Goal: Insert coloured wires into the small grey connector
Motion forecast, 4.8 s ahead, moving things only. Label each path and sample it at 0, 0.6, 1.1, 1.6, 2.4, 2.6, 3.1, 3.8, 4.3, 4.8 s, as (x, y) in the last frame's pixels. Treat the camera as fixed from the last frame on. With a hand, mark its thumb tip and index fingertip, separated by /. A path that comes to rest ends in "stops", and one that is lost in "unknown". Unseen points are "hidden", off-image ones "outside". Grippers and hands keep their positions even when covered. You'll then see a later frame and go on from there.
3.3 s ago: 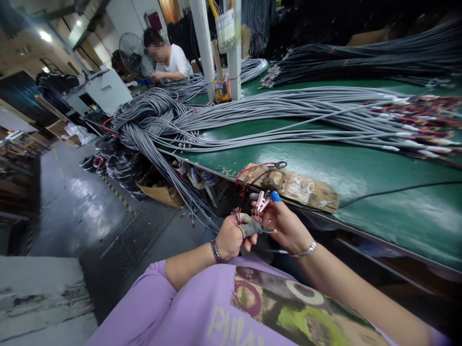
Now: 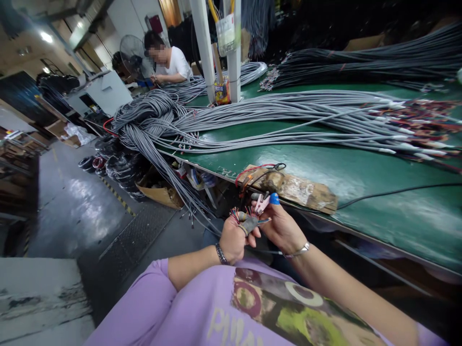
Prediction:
grey cable with coloured wire ends: (245, 220) (251, 231) (244, 218) (248, 218) (248, 226) (242, 222) (238, 219) (243, 224) (242, 222) (242, 218)
left hand: (258, 216)/(254, 226) (268, 234)/(258, 240) (259, 217)/(253, 229) (264, 217)/(256, 227) (262, 228)/(253, 236) (253, 221)/(248, 230) (248, 218)/(245, 226) (256, 223)/(250, 236) (250, 221)/(247, 232) (255, 218)/(249, 229)
right hand: (273, 192)/(256, 201) (255, 227)/(258, 230) (268, 198)/(260, 210) (269, 194)/(255, 202) (256, 220)/(260, 226) (254, 220)/(259, 228) (264, 216)/(258, 223) (260, 216)/(261, 221) (253, 222)/(258, 229) (264, 203)/(259, 212)

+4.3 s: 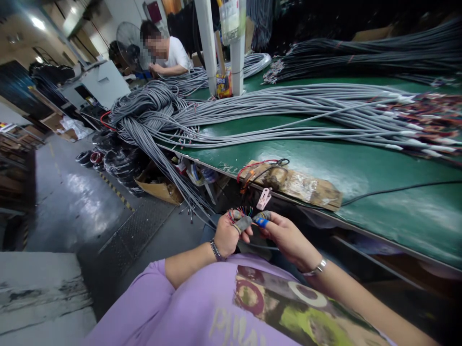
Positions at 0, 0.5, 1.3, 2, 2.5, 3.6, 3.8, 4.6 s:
left hand: (252, 217)/(248, 228) (257, 215)/(250, 225) (262, 213)/(254, 222) (259, 210)/(254, 223) (258, 212)/(253, 226) (258, 208)/(254, 217) (258, 209)/(254, 219) (264, 226)/(255, 233)
right hand: (255, 218)/(260, 225) (267, 199)/(261, 208) unknown

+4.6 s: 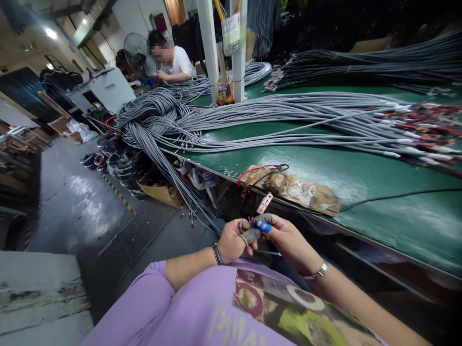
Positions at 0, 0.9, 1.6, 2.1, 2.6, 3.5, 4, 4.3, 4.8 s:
grey cable with coloured wire ends: (250, 226) (244, 218) (243, 218) (245, 214) (247, 216) (249, 214) (243, 214) (243, 213) (249, 222)
left hand: (264, 230)/(255, 237) (252, 218)/(249, 231) (253, 218)/(248, 229) (261, 215)/(252, 223) (261, 216)/(252, 227) (260, 215)/(253, 225) (252, 216)/(246, 223) (252, 213)/(245, 220) (263, 229)/(251, 233)
right hand: (257, 223)/(256, 227) (257, 220)/(263, 229) (270, 207)/(267, 214) (275, 197)/(261, 209) unknown

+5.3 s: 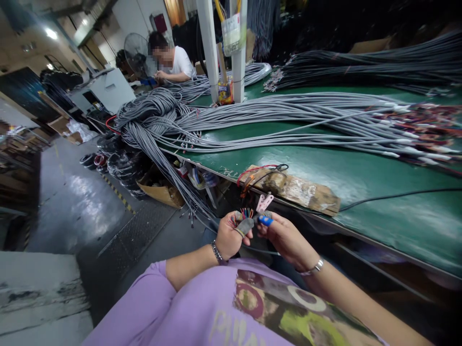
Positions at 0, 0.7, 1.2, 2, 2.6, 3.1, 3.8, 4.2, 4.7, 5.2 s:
grey cable with coloured wire ends: (246, 216) (242, 213) (240, 212) (248, 208) (246, 213) (245, 208) (249, 215) (241, 212) (245, 223) (259, 236)
left hand: (253, 218)/(249, 227) (251, 214)/(246, 226) (247, 211)/(244, 222) (254, 209)/(250, 215) (254, 215)/(249, 223) (252, 211)/(244, 215) (259, 218)/(251, 221) (249, 213)/(242, 220) (249, 216)/(255, 223) (270, 249)/(266, 226)
right hand: (260, 216)/(262, 224) (255, 216)/(258, 221) (254, 218)/(258, 224) (270, 194)/(261, 199) (280, 196)/(266, 205) (270, 198)/(262, 206) (273, 193)/(261, 199) (281, 201)/(273, 212) (284, 216)/(280, 218) (272, 249)/(270, 237)

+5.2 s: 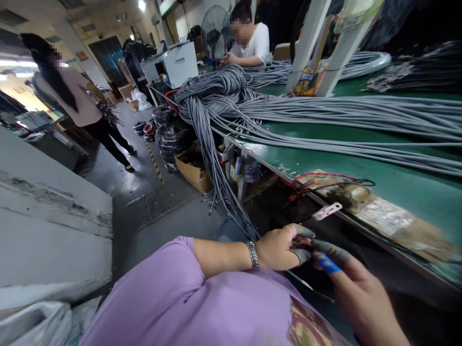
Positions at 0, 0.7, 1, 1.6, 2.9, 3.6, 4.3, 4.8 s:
grey cable with coloured wire ends: (303, 242) (323, 248) (312, 239) (303, 237) (295, 234) (298, 229) (299, 230) (301, 228)
left hand: (313, 260)/(316, 237) (325, 264)/(316, 245) (322, 258)/(305, 251) (310, 243)/(296, 246) (304, 243)/(294, 244) (305, 236)/(291, 240) (305, 238)/(294, 241) (310, 234)/(294, 240)
right hand: (319, 260)/(318, 248) (319, 249)/(319, 248) (311, 238)/(311, 239) (315, 239)/(309, 238) (298, 234)/(298, 234) (307, 230)/(302, 234) (305, 226)/(303, 232) (307, 223)/(304, 233)

